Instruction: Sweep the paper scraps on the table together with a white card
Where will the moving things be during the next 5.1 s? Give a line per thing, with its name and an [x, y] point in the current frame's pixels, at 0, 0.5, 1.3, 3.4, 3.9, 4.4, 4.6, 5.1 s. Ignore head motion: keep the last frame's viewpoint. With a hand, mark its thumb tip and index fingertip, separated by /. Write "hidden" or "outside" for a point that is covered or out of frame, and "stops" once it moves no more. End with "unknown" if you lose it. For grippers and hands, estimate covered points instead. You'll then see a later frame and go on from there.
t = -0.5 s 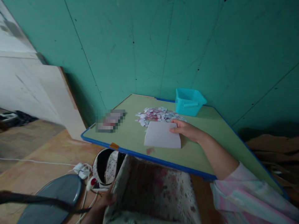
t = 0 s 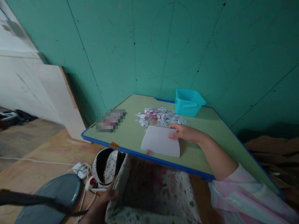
white card: [161, 141] [159, 144] [158, 145] [169, 127] [163, 133] [161, 137] [161, 138] [160, 142]
right hand: [168, 137]/[168, 134] [167, 140]/[166, 137] [167, 148]/[159, 140] [175, 124]/[173, 119] [170, 133]/[166, 127] [168, 137]/[164, 130] [168, 138]/[164, 131] [168, 141]/[161, 134]

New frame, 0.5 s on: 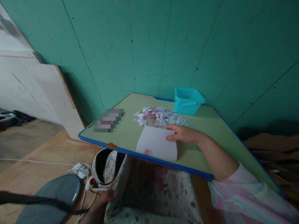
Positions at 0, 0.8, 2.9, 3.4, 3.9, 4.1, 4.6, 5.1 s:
white card: [157, 144] [157, 144] [168, 126] [162, 133] [159, 136] [160, 137] [159, 141] [158, 133]
right hand: [166, 140]/[165, 137] [166, 148]/[158, 140] [174, 123]/[172, 118] [168, 132]/[164, 126] [167, 136]/[163, 130] [167, 137]/[162, 131] [166, 141]/[160, 134] [166, 134]/[161, 126]

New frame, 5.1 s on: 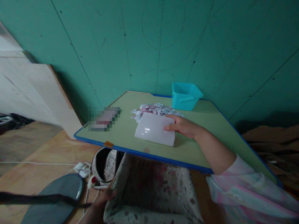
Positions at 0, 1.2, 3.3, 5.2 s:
white card: [156, 129] [155, 137] [155, 137] [165, 119]
left hand: [120, 192]/[124, 173] [121, 192]/[128, 180] [120, 192]/[124, 177] unknown
right hand: [163, 130]/[159, 122] [162, 137]/[156, 130] [163, 137]/[157, 130] [171, 117]/[171, 110]

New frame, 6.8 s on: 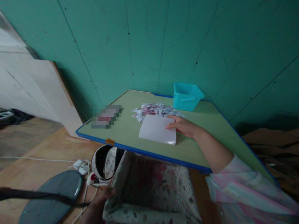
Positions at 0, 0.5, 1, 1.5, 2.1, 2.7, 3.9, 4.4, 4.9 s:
white card: [158, 129] [156, 134] [155, 136] [156, 138] [156, 140] [164, 114] [181, 117] [174, 117] [175, 119]
right hand: [165, 128]/[161, 120] [164, 133]/[159, 127] [164, 135]/[159, 129] [164, 137]/[160, 131] [166, 138]/[160, 132] [170, 114]/[170, 109] [185, 111]/[187, 111] [179, 112]/[180, 112] [180, 114]/[180, 113]

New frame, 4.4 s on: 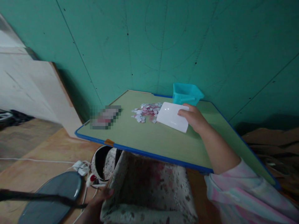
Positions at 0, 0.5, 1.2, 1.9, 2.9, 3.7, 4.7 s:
white card: [173, 117] [175, 119] [180, 119] [176, 116] [170, 117] [165, 121] [156, 132]
right hand: [179, 113]/[180, 112] [179, 114]/[180, 113] [184, 113]/[184, 112] [181, 111]/[182, 111] [176, 115]/[176, 113] [171, 119]/[170, 112] [163, 131]/[159, 125]

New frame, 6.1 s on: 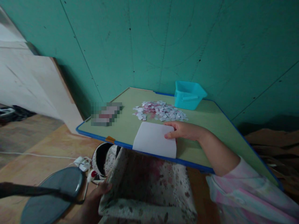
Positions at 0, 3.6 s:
white card: [155, 139] [155, 128]
right hand: [165, 138]/[159, 133] [163, 126]/[164, 127]

